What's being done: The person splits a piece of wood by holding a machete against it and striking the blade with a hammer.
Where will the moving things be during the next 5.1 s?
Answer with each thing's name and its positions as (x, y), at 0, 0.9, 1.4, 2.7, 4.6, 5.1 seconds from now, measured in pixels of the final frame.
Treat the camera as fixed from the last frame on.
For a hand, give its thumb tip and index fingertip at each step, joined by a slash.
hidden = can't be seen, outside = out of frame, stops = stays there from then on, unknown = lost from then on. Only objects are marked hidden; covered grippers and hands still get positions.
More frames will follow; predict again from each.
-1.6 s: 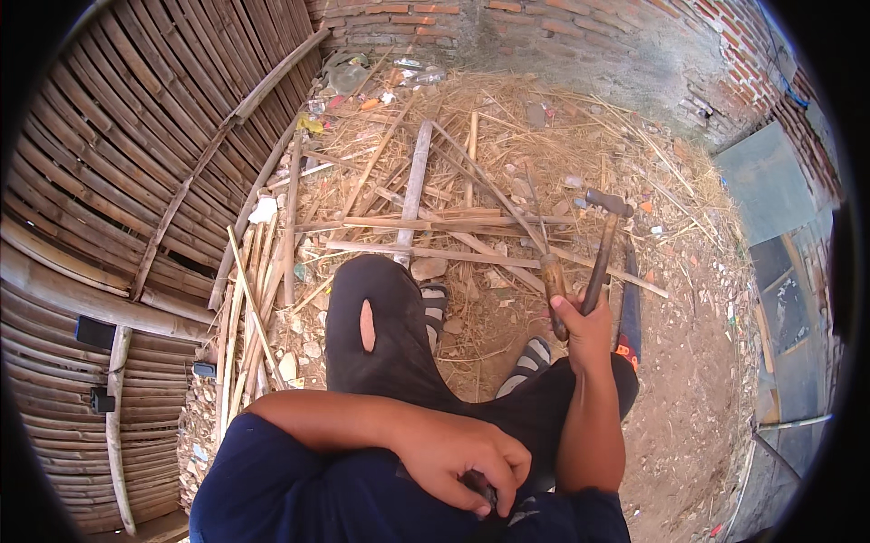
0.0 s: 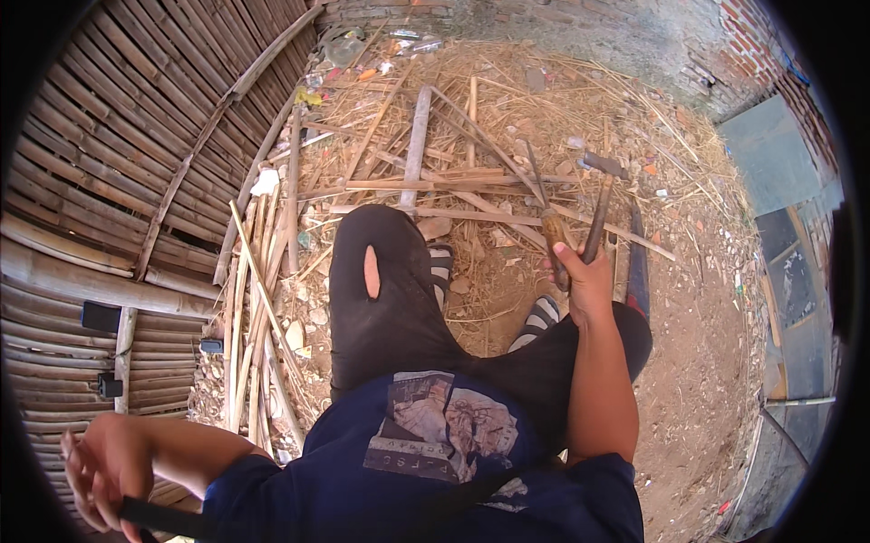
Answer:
machete with wooden handle: (546, 210) (507, 236) (497, 238) hidden (521, 225) (519, 225)
hammer: (598, 214) (560, 222) (548, 223) (581, 213) (574, 222) (570, 223)
right hand: (562, 246)/(580, 252) (527, 277)/(551, 272) (516, 272)/(540, 267) (536, 274)/(559, 272) (530, 275)/(549, 272) (525, 272)/(548, 268)

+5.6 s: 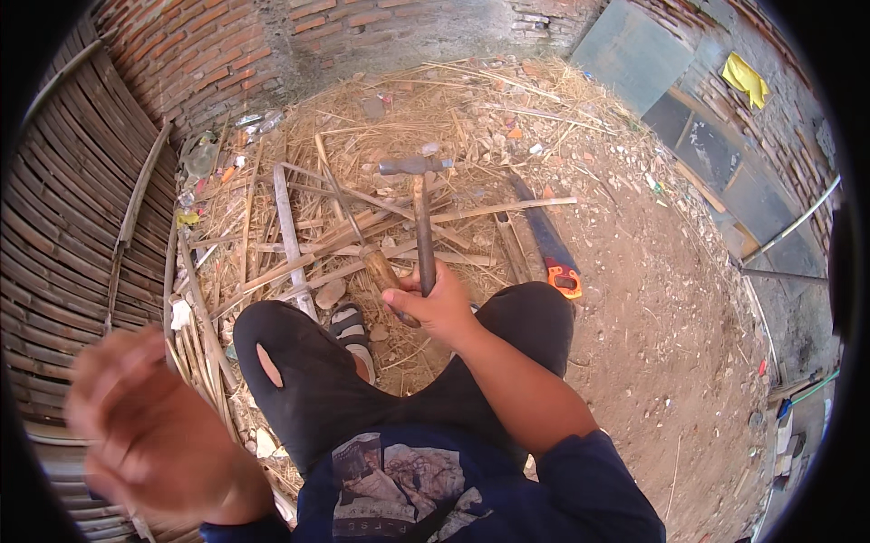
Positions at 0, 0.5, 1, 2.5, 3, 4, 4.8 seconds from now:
machete with wooden handle: (359, 239) (349, 219) (267, 245) (317, 228) (312, 230) (291, 151) (352, 56)
hammer: (423, 220) (408, 223) (592, 306) (543, 276) (531, 269) (535, 78) (470, 115)
half-split bamboo piece: (514, 255) (514, 255) (514, 255) (514, 255) (516, 253) (497, 77) (412, 104)
right hand: (388, 296)/(409, 280) (399, 303)/(414, 261) (563, 331)/(576, 333) (529, 301)/(542, 302) (524, 294)/(535, 290) (519, 128)/(533, 128) (446, 158)/(461, 153)

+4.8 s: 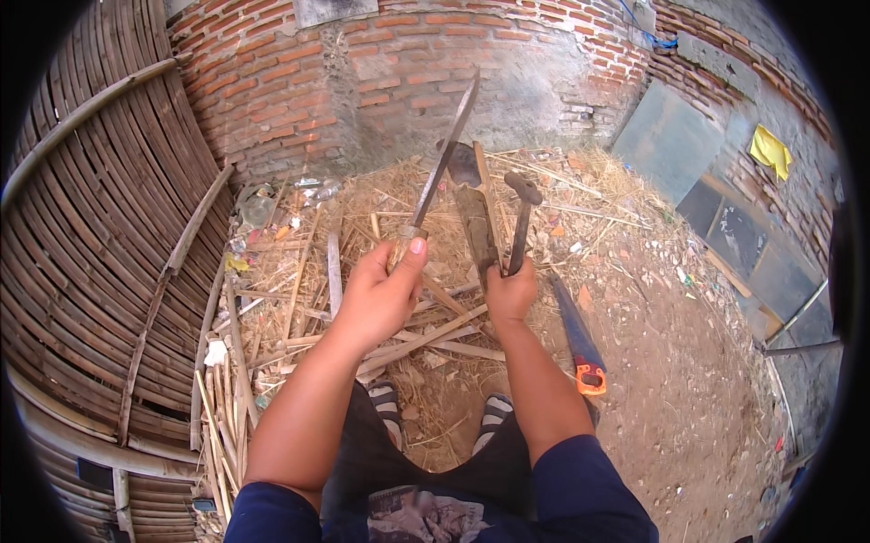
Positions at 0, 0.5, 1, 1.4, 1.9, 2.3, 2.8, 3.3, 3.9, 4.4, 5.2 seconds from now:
machete with wooden handle: (434, 183) (421, 191) (319, 250) (305, 262) (289, 223) (303, 187) (386, 144) (445, 123) (469, 148) (468, 165) (450, 171)
hammer: (521, 228) (574, 210) (661, 246) (642, 300) (596, 296) (561, 293) (573, 259) (516, 222) (547, 226) stops
half-split bamboo piece: (477, 228) (508, 207) (578, 263) (536, 271) (453, 248) (444, 238) (461, 243) (478, 241) (491, 214) (493, 225) (495, 234)
left hand: (420, 242)/(420, 265) (401, 266)/(417, 284) (325, 310)/(340, 319) (347, 302)/(335, 312) (341, 231)/(340, 246) (359, 192)/(352, 206) (431, 183)/(407, 183) (466, 198)/(446, 188) (454, 226)/(439, 222) (424, 198)/(433, 244) (395, 197)/(413, 217)
right hand: (495, 267)/(509, 263) (529, 246)/(542, 246) (606, 245)/(618, 253) (612, 270)/(612, 271) (552, 271)/(555, 274) (550, 307)/(554, 321) (543, 269)/(544, 268) (483, 283)/(497, 263) (494, 254)/(512, 246) (491, 258)/(512, 256) (490, 260)/(509, 258)

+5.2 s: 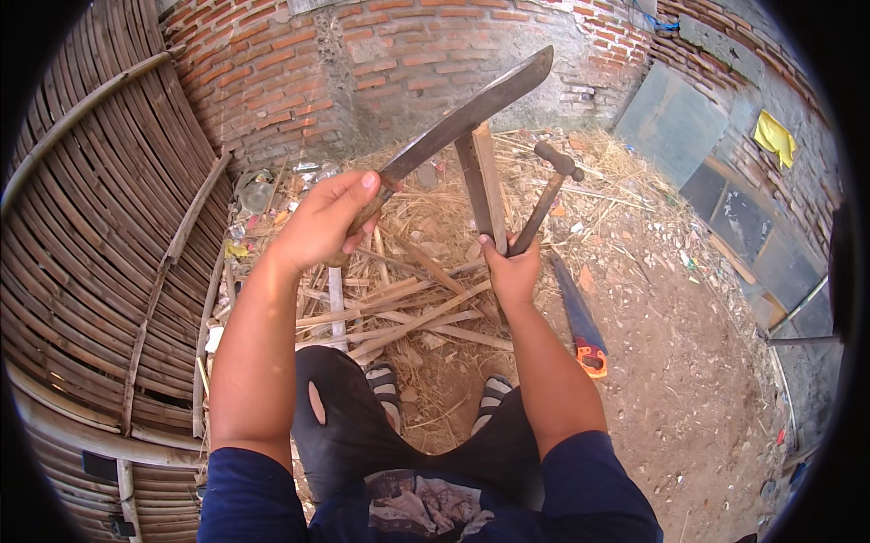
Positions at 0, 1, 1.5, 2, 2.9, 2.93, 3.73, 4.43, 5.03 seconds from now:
machete with wooden handle: (432, 143) (404, 130) (408, 133) (450, 148) (470, 161) stops
hammer: (541, 206) (683, 95) (580, 123) (575, 104) (621, 124) (629, 106) (645, 128) (649, 134) (685, 26)
half-split bamboo piece: (489, 210) (473, 219) (469, 232) (494, 248) (505, 255) stops
left hand: (375, 171)/(397, 192) (369, 138)/(368, 178) (374, 150)/(364, 185) (409, 162)/(394, 194) (428, 178)/(409, 201) (431, 180)/(411, 201) (435, 175)/(409, 196) (430, 180)/(407, 207) (430, 184)/(402, 214)
right hand: (483, 237)/(503, 234) (683, 158)/(683, 172) (624, 159)/(653, 176) (620, 141)/(654, 162) (661, 167)/(684, 186) (670, 156)/(692, 178) (686, 176)/(702, 186) (699, 185)/(713, 198) (722, 110)/(721, 147)

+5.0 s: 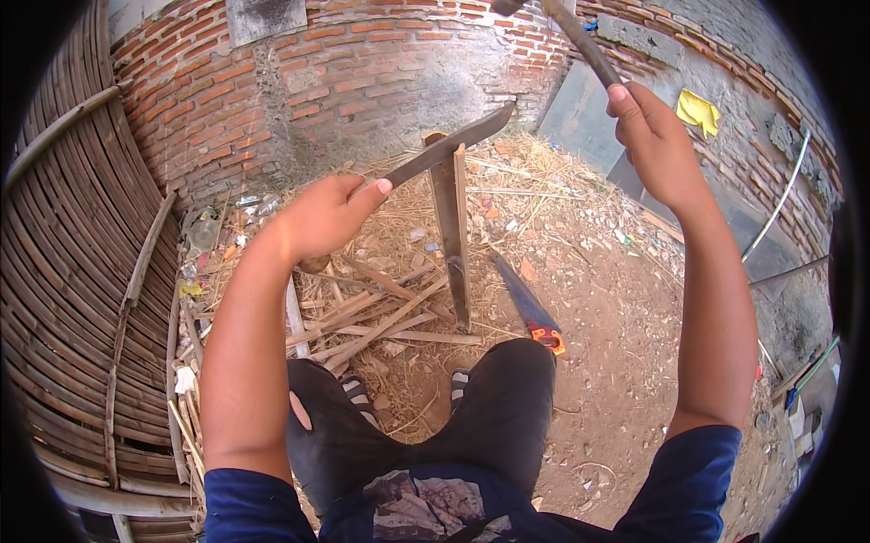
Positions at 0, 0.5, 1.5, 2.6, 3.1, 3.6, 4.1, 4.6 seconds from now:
machete with wooden handle: (417, 164) (419, 172) (427, 180) (432, 183) (430, 183) (422, 187) (423, 191) (423, 202)
hammer: (578, 38) (588, 41) (532, 145) (583, 92) (572, 82) (570, 106) (569, 95) (552, 122)
left hand: (386, 185)/(363, 215) (394, 192)/(371, 219) (408, 196)/(371, 218) (413, 222)/(378, 216) (403, 233)/(373, 211) (378, 246)/(364, 226) (378, 248)/(366, 219) (371, 255)/(364, 237)
right hand: (607, 94)/(615, 123) (604, 104)/(608, 132) (564, 178)/(584, 194) (598, 152)/(602, 172) (584, 144)/(591, 167) (602, 154)/(605, 176) (600, 134)/(611, 157) (587, 151)/(598, 172)

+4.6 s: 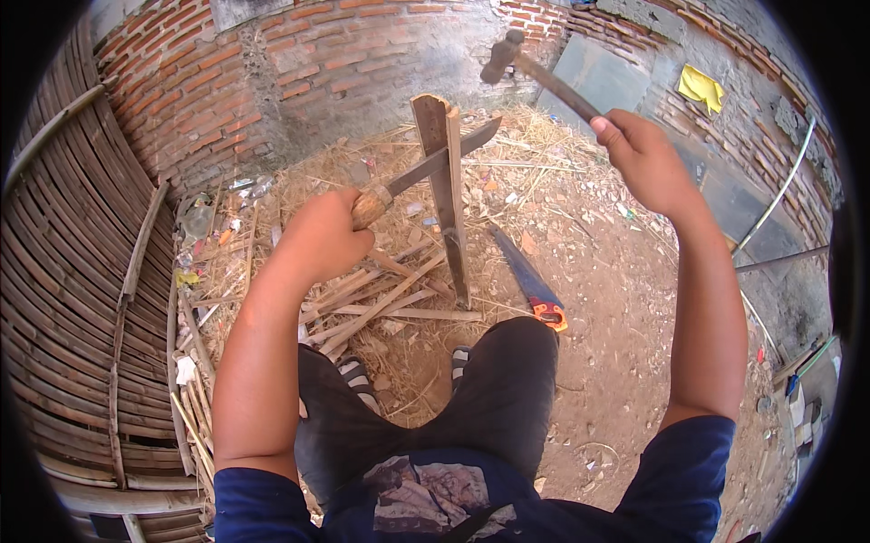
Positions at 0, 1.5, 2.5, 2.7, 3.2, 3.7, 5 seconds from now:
machete with wooden handle: (416, 174) (442, 191) (397, 189) (362, 180) (314, 263) (324, 261) (341, 216)
hammer: (555, 86) (542, 160) (554, 208) (563, 222) (567, 243) (555, 241) (437, 214)
half-split bamboo piece: (447, 204) (467, 198) (435, 194) (421, 198) (354, 256) (352, 246) (363, 219)
left hand: (362, 233)/(354, 214) (395, 241)/(384, 223) (360, 243)/(351, 223) (325, 243)/(318, 229) (275, 335)/(256, 309) (297, 335)/(269, 313) (318, 278)/(286, 271)
right hand: (594, 117)/(605, 140) (570, 192)/(587, 202) (583, 238)/(588, 259) (588, 254)/(590, 273) (589, 278)/(584, 295) (579, 281)/(572, 298) (467, 236)/(489, 243)

